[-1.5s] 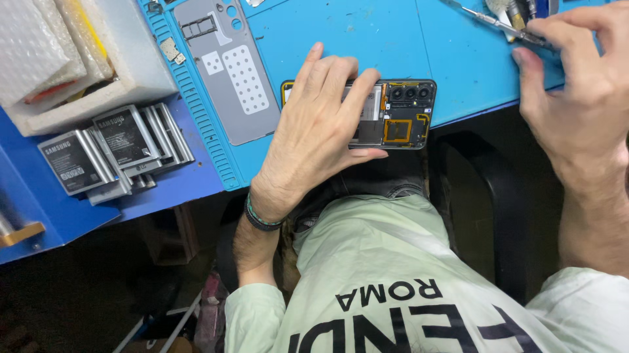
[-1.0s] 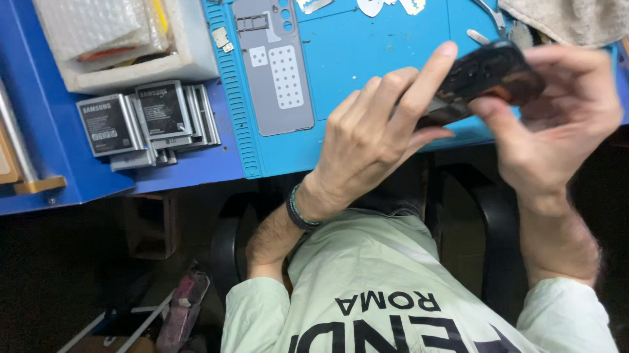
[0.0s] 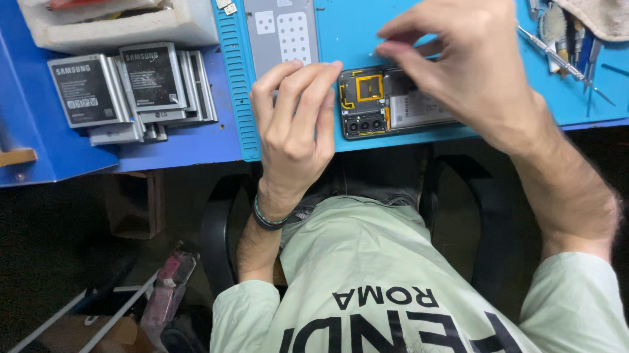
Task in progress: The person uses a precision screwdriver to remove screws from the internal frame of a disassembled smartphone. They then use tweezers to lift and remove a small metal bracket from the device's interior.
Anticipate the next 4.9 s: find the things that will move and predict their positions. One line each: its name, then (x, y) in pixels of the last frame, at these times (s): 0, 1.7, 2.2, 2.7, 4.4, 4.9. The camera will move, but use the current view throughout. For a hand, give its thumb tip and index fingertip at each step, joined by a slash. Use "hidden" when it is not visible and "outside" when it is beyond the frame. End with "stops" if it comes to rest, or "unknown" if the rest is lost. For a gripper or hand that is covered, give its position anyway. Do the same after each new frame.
left hand: (329, 87)/(339, 65) (421, 140)/(413, 83) (419, 144)/(409, 87) (419, 143)/(408, 87) (408, 133)/(398, 69) (408, 126)/(397, 69)

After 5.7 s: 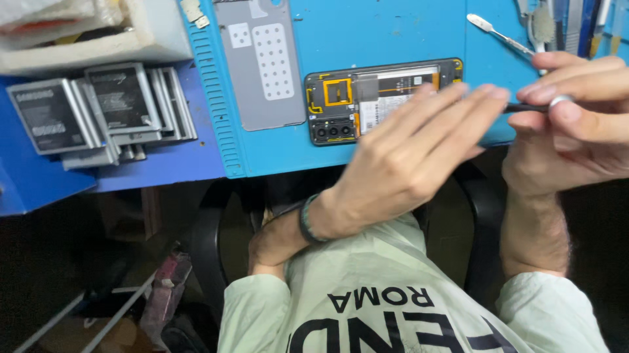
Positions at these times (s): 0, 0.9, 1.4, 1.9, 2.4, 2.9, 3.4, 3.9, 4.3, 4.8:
dark precision screwdriver: (526, 107) (487, 113) (480, 115) (485, 113) (492, 114) (492, 113) (488, 107) (489, 105) (511, 103) (488, 108)
left hand: (485, 137)/(499, 98) (479, 119)/(465, 110) (489, 122)/(454, 108) (444, 108)/(437, 104) (439, 100)/(435, 104) (437, 97)/(439, 105) (435, 99)/(440, 103) (430, 96)/(433, 107) (436, 89)/(435, 95) (436, 80)/(433, 105)
right hand: (527, 115)/(567, 112) (517, 107)/(512, 88) (484, 93)/(510, 92) (486, 92)/(519, 85) (517, 109)/(492, 81) (480, 110)/(511, 105) (508, 102)/(493, 88) (497, 91)/(517, 86) (521, 129)/(518, 73) (494, 87)/(516, 88)

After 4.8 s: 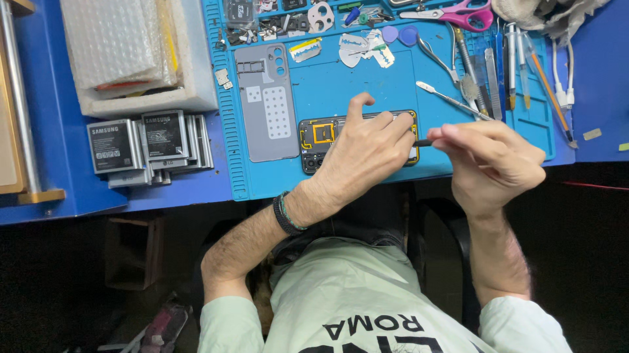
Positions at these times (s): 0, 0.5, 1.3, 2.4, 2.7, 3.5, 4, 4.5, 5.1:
dark precision screwdriver: (431, 142) (482, 132) (474, 130) (480, 124) (468, 110) (449, 103) (449, 101) (442, 103) (440, 100)
left hand: (398, 126)/(398, 144) (409, 132)/(403, 149) (264, 97)/(262, 101) (395, 153)/(401, 109) (392, 153)/(398, 108) (392, 146)/(398, 105) (391, 143)/(397, 102) (438, 121)/(444, 90) (431, 113)/(443, 92)
right hand: (435, 128)/(446, 127) (507, 124)/(534, 104) (499, 112)/(525, 97) (500, 115)/(534, 123) (480, 97)/(520, 104) (459, 108)/(484, 98) (444, 98)/(486, 84) (434, 88)/(465, 96) (460, 87)/(471, 91)

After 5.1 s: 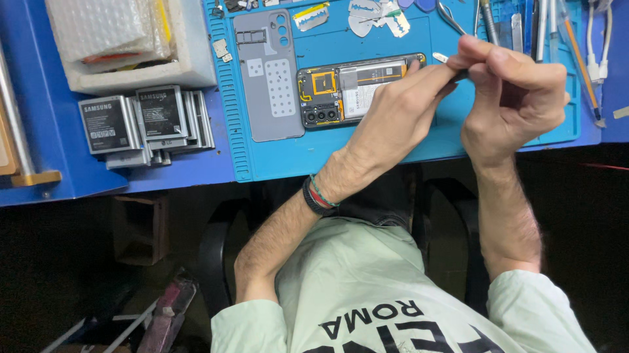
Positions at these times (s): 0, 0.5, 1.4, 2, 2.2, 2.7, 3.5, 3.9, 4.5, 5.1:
dark precision screwdriver: (462, 75) (467, 68) (455, 74) (457, 72) (452, 80) (458, 71) (466, 73) (497, 81) (500, 84) (479, 98)
left hand: (449, 89)/(464, 65) (451, 86)/(453, 74) (418, 81)/(421, 86) (416, 78)/(419, 87) (407, 80)/(417, 89) (419, 77)/(422, 86) (417, 72)/(423, 88) (403, 70)/(413, 85) (270, 74)/(271, 79) (393, 121)/(377, 67)
right hand: (486, 59)/(499, 63) (468, 71)/(501, 61) (474, 58)/(476, 44) (484, 52)/(480, 36) (461, 60)/(486, 48) (486, 60)/(477, 36) (483, 44)/(510, 26) (529, 60)/(562, 42) (524, 68)/(568, 72) (499, 91)/(539, 96)

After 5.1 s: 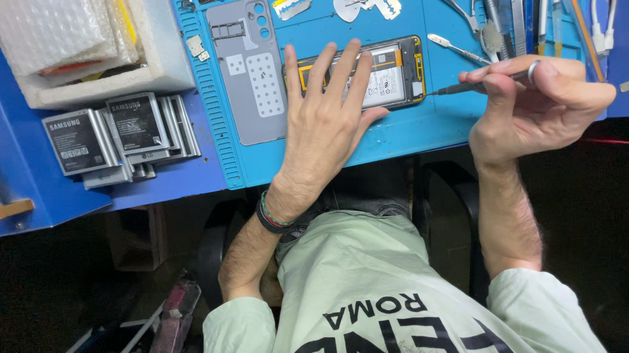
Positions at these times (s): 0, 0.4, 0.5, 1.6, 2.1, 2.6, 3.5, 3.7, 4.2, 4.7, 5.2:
dark precision screwdriver: (480, 83) (465, 83) (464, 85) (457, 82) (459, 86) (465, 81) (466, 83) (463, 81) (471, 92) (474, 79) (480, 76)
left hand: (386, 111)/(365, 55) (415, 109)/(411, 65) (423, 102)/(425, 72) (389, 109)/(380, 60) (383, 106)/(380, 56) (384, 106)/(381, 59) (383, 106)/(380, 59) (383, 106)/(382, 58) (408, 87)/(417, 100) (408, 84)/(412, 95) (402, 82)/(411, 98)
right hand: (500, 75)/(545, 78) (472, 92)/(504, 78) (457, 79)/(508, 81) (454, 80)/(502, 79) (469, 83)/(504, 78) (475, 81)/(501, 48) (476, 89)/(491, 51) (488, 68)/(491, 44) (482, 81)/(509, 67) (498, 87)/(513, 32) (502, 59)/(537, 30)

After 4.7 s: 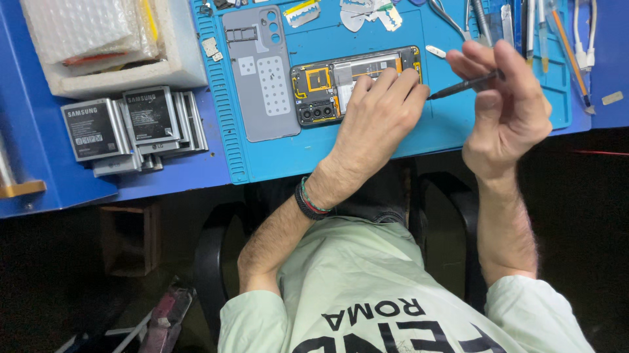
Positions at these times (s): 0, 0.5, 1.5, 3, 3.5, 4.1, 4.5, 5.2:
dark precision screwdriver: (467, 85) (472, 84) (498, 87) (459, 96) (447, 97) stops
left hand: (406, 92)/(410, 102) (401, 90)/(409, 105) (430, 84)/(421, 99) (361, 111)/(329, 54) (363, 114)/(331, 58) (365, 121)/(331, 57) stops
right hand: (488, 92)/(501, 44) (492, 70)/(522, 44) (522, 68)/(576, 51) (474, 87)/(514, 97) (433, 100)/(477, 81) (442, 81)/(470, 75) (436, 79)/(464, 66) (449, 86)/(475, 73)

